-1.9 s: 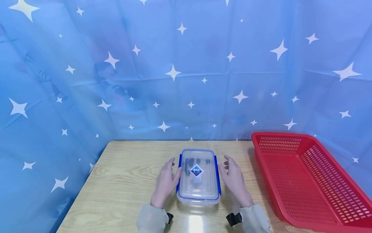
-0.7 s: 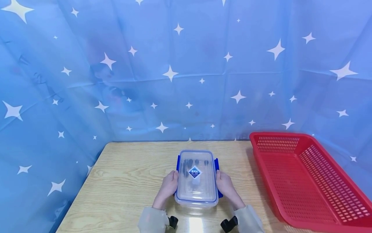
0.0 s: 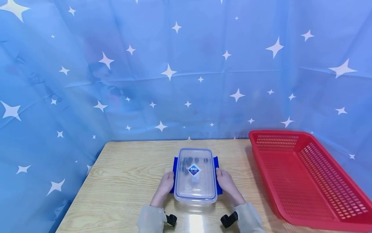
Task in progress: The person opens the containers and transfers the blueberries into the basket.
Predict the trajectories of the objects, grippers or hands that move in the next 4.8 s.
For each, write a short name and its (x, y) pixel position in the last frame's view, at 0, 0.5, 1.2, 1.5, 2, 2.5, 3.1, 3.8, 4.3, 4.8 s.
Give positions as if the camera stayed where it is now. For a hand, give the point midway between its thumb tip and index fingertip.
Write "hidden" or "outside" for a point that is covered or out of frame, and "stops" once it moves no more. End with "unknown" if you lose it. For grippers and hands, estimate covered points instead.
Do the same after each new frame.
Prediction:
clear plastic lid with blue trim: (195, 174) (195, 174) (195, 172) (192, 168) (171, 169) (147, 181) (131, 201) (133, 208) stops
left hand: (178, 174) (180, 172) (184, 170) (180, 166) (159, 168) (134, 180) (118, 198) (121, 205) (121, 198) (146, 176)
right hand: (221, 174) (220, 171) (216, 171) (213, 167) (194, 168) (170, 180) (153, 202) (154, 211) (154, 203) (171, 174)

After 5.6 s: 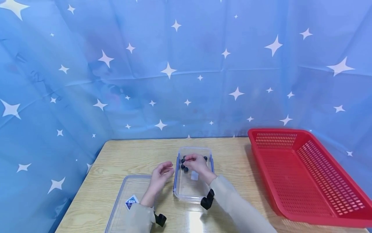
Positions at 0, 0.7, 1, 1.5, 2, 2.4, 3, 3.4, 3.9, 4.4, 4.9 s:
blueberry: (186, 170) (186, 170) (186, 170) (186, 170) (186, 170) (186, 169) (187, 156) (196, 148) (215, 138) (241, 132) (264, 133)
right hand: (189, 162) (189, 160) (189, 160) (190, 166) (191, 168) (192, 168) (194, 157) (201, 147) (221, 137) (248, 132) (271, 133)

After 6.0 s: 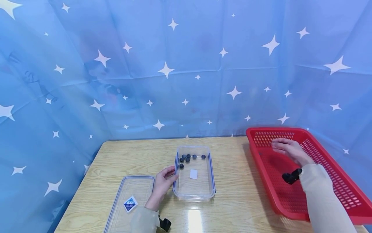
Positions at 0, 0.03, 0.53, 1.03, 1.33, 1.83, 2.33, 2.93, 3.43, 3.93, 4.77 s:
right hand: (279, 142) (279, 142) (266, 131) (247, 128) (235, 130) (215, 136) (198, 145) (188, 153) (184, 160) (185, 164) (186, 165)

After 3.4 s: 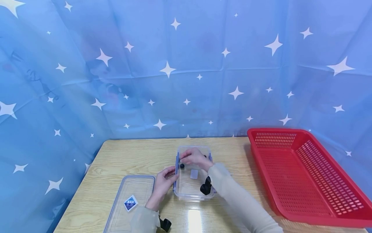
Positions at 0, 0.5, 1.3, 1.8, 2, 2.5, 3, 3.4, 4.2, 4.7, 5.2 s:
blueberry: (182, 166) (182, 166) (182, 166) (187, 153) (192, 149) (208, 139) (226, 134) (247, 132) (271, 140) (273, 145) (285, 160)
right hand: (185, 160) (186, 164) (187, 165) (192, 152) (197, 147) (213, 138) (233, 133) (253, 131) (278, 139) (282, 143) (273, 137)

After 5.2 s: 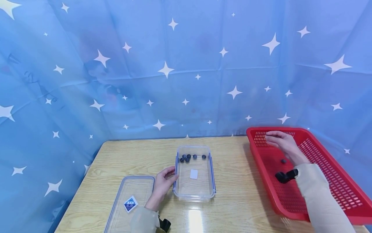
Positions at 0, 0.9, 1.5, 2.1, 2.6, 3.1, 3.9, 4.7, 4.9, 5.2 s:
blueberry: (187, 160) (187, 160) (187, 160) (187, 160) (187, 160) (187, 160) (187, 162) (183, 165) stops
right hand: (272, 136) (227, 135) (207, 144) (195, 149) (192, 153) (190, 157) (192, 162) (188, 165) stops

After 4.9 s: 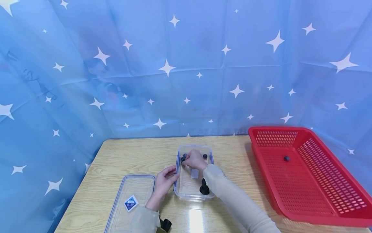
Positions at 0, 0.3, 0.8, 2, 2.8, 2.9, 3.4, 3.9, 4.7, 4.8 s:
blueberry: (183, 164) (184, 166) (183, 156) (212, 136) (255, 131) (259, 132) (271, 142) hidden hidden hidden
right hand: (189, 165) (189, 165) (188, 157) (218, 137) (261, 133) (266, 134) (279, 142) (276, 138) (230, 134) (225, 135)

